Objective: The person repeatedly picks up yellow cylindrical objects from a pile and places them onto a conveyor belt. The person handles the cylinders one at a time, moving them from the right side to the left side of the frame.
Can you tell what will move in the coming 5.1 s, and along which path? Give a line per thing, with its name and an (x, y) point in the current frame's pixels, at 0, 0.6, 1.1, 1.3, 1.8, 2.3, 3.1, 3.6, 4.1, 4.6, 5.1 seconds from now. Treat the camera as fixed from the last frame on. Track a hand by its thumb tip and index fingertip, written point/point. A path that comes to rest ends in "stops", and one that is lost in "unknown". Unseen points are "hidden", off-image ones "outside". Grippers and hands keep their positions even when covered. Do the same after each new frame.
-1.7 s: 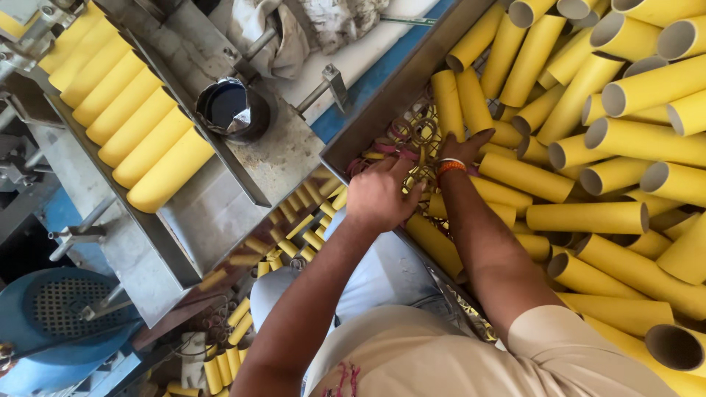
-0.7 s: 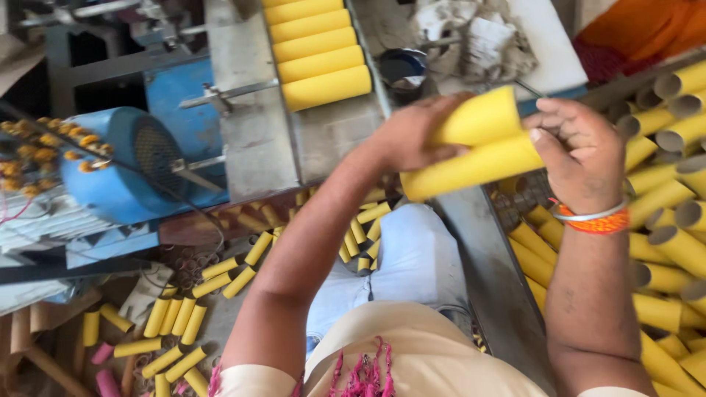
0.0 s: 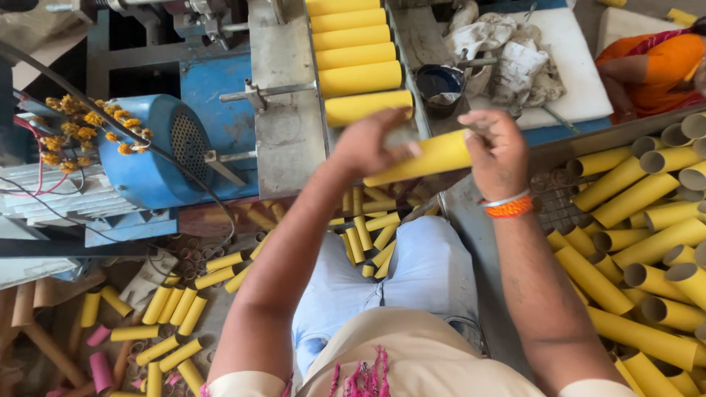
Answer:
yellow cardboard tube: (425, 158) (364, 131) (363, 81) stops
pair of yellow cardboard tubes: hidden hidden (552, 274) (554, 273) (590, 222) (466, 137) (380, 118) (373, 75) stops
pair of yellow cardboard tubes: hidden hidden hidden hidden hidden hidden hidden (625, 242) (624, 234) (670, 145) (372, 129)
left hand: (413, 152)/(404, 108) (381, 152)/(379, 111) (562, 231)/(573, 206) (554, 227)/(551, 207) (578, 221)/(588, 184) (473, 194)/(476, 99) (356, 153)/(353, 113) (560, 238)/(566, 210) (553, 233)/(554, 212) (556, 217)/(576, 156) (386, 166)/(378, 124)
right hand: (468, 133)/(471, 114) (581, 201)/(589, 188) (499, 238)/(501, 236) (485, 220)/(487, 207) (608, 211)/(593, 202) (500, 141)/(495, 125) (570, 191)/(574, 176) (513, 262)/(515, 256) (546, 245)/(556, 238) (669, 163)/(670, 159) (427, 123)/(416, 115)

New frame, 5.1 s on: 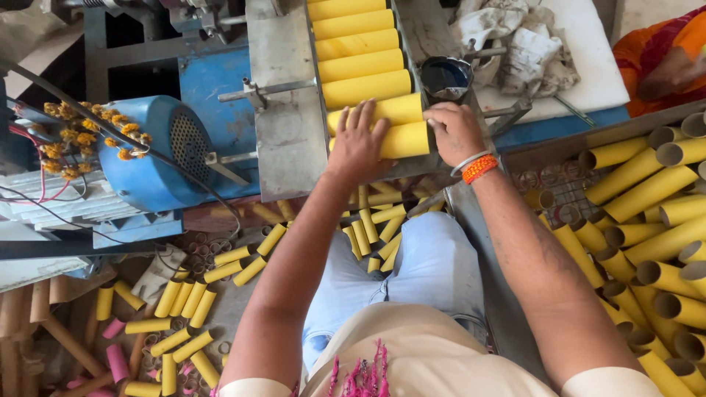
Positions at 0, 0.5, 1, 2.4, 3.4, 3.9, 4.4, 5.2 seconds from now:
pair of yellow cardboard tubes: (378, 127) (409, 118) (361, 61) stops
yellow cardboard tube: hidden hidden (546, 228) (539, 170) (368, 70) stops
yellow cardboard tube: hidden hidden hidden (548, 230) (369, 147) (372, 93) stops
left hand: (393, 163)/(386, 120) (393, 153)/(387, 111) (579, 232)/(586, 205) (519, 203)/(530, 141) (379, 164)/(391, 121) (454, 163)/(463, 133) (564, 249)/(570, 224) (547, 234)/(561, 167)
right hand: (436, 118)/(425, 110) (591, 185)/(593, 172) (550, 221)/(560, 216) (601, 209)/(600, 190) (484, 144)/(478, 132) (621, 247)/(624, 237) (506, 296)/(501, 277) (629, 226)/(628, 212)

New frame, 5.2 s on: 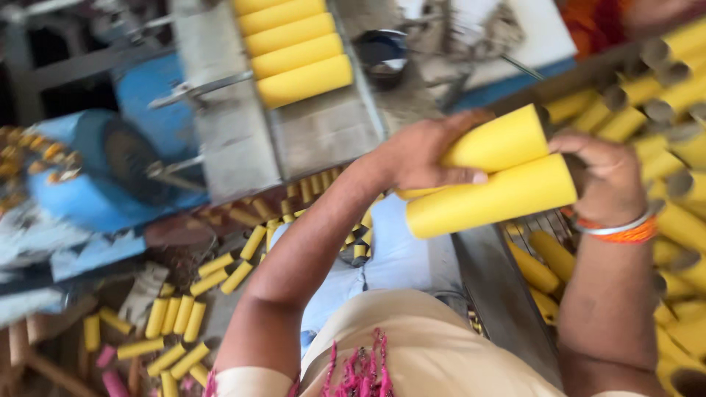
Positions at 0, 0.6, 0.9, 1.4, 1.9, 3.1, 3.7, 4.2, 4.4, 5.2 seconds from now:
yellow cardboard tube: (483, 147) (310, 119) (299, 56) stops
yellow cardboard tube: (491, 196) (415, 148) (383, 147) (310, 115) (273, 70) stops
yellow cardboard tube: hidden hidden hidden hidden hidden hidden hidden (522, 195) (597, 226) (368, 129)
yellow cardboard tube: hidden hidden hidden hidden hidden hidden (569, 147) (528, 176) (558, 180) hidden
left hand: (477, 182)/(483, 116) (327, 132)/(321, 91) (398, 176)/(397, 117) (346, 129)/(337, 80) (512, 186)/(518, 161) (517, 193)/(507, 180) (512, 190)/(509, 176) (514, 180)/(522, 148) (517, 157)/(527, 128) (369, 214)/(366, 203)
right hand: (552, 160)/(548, 147) (463, 115)/(463, 103) (429, 121)/(425, 111) (509, 151)/(505, 137) (543, 182)/(552, 165) (629, 112)/(680, 101) (565, 175)/(585, 141) (538, 210)/(527, 185) (629, 246)/(606, 211) (411, 136)/(404, 127)

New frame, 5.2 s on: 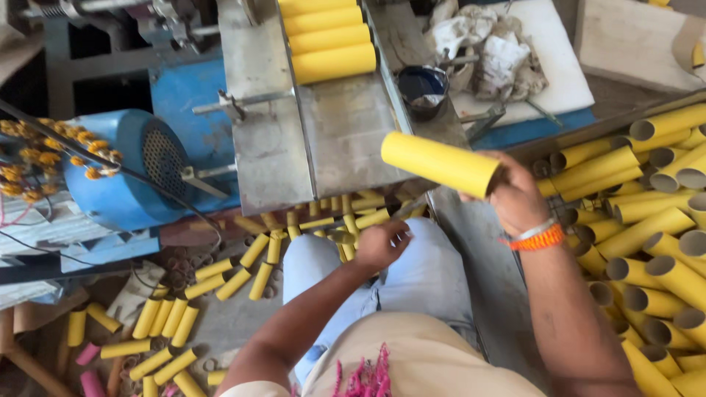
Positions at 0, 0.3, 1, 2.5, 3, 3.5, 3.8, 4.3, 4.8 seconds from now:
yellow cardboard tube: (441, 163) (401, 153) (342, 57) (342, 57) (342, 57) (342, 57) (342, 57) hidden hidden
pair of yellow cardboard tubes: hidden hidden hidden (588, 208) (428, 123) (351, 95) (340, 51) stops
pair of yellow cardboard tubes: hidden hidden hidden hidden hidden hidden hidden outside (696, 257)
left hand: (414, 241)/(411, 230) (393, 175)/(406, 134) (468, 137)/(477, 117) (551, 229)/(551, 200) (448, 169)/(466, 89) (333, 129)/(339, 91) (357, 100)/(379, 68) (616, 260)/(642, 255) (641, 253)/(635, 238)
right hand: (480, 176)/(474, 166) (444, 157)/(433, 151) (520, 253)/(521, 245) (613, 218)/(621, 212) (483, 116)/(477, 114) (467, 158)/(473, 138) (538, 274)/(544, 261) (655, 297)/(677, 280) (684, 293)/outside

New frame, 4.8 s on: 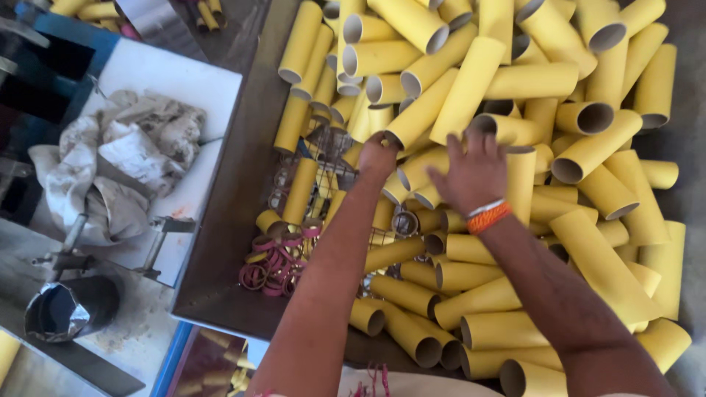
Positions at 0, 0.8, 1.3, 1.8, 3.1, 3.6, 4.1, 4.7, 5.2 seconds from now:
pair of yellow cardboard tubes: (422, 110) (310, 205) outside (17, 363) outside stops
pair of yellow cardboard tubes: (452, 160) (464, 156) (122, 346) outside outside outside outside outside hidden
pair of yellow cardboard tubes: hidden hidden hidden hidden (407, 204) (402, 211) (402, 222) (378, 229) (172, 319)
yellow cardboard tube: hidden hidden hidden hidden (399, 82) (394, 79) (371, 128) (350, 179) outside
yellow cardboard tube: hidden hidden hidden hidden hidden (401, 113) (338, 131) (321, 175) outside
left hand: (399, 141)/(388, 131) (254, 233)/(255, 224) outside outside (373, 137)/(370, 118) (383, 124)/(374, 113) (363, 181)/(355, 176) (320, 220)/(316, 213) outside
right hand: (428, 173)/(451, 138) (511, 150)/(502, 144) (101, 340)/(75, 325) (82, 342)/(54, 350) (415, 184)/(427, 159) (408, 178)/(418, 163) (402, 188)/(397, 171) (380, 213)/(381, 201) (157, 311)/(133, 288)

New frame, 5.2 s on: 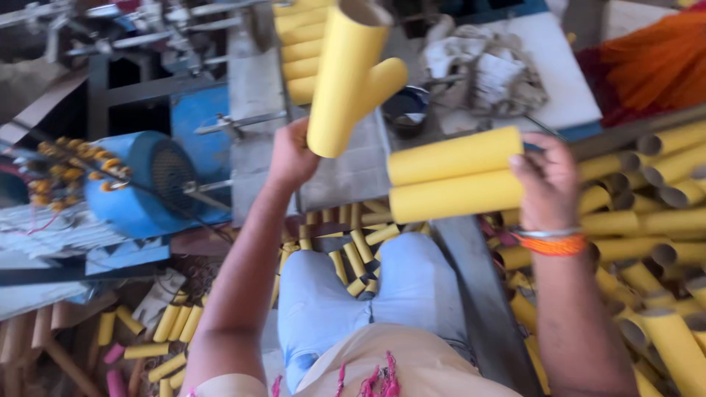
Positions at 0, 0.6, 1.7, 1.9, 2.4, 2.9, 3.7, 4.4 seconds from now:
pair of yellow cardboard tubes: (457, 174) (334, 127) (312, 71) (312, 71) (312, 71) hidden hidden hidden
yellow cardboard tube: (346, 77) (220, 72) (301, 171) (323, 159) (345, 135) (359, 121) hidden hidden
yellow cardboard tube: (373, 90) (278, 87) (311, 123) (321, 109) (321, 109) (321, 109) hidden hidden
left hand: (327, 134)/(329, 125) (236, 128)/(239, 121) (252, 171)/(257, 169) (278, 155)/(282, 162) (323, 134)/(323, 125) (544, 248)/(557, 243) (684, 270)/(697, 272) (636, 246)/(653, 252)
right hand: (515, 162)/(527, 139) (360, 95)/(359, 88) (355, 132)/(346, 107) (379, 150)/(373, 127) (538, 228)/(544, 205) (662, 309)/(673, 289) outside outside

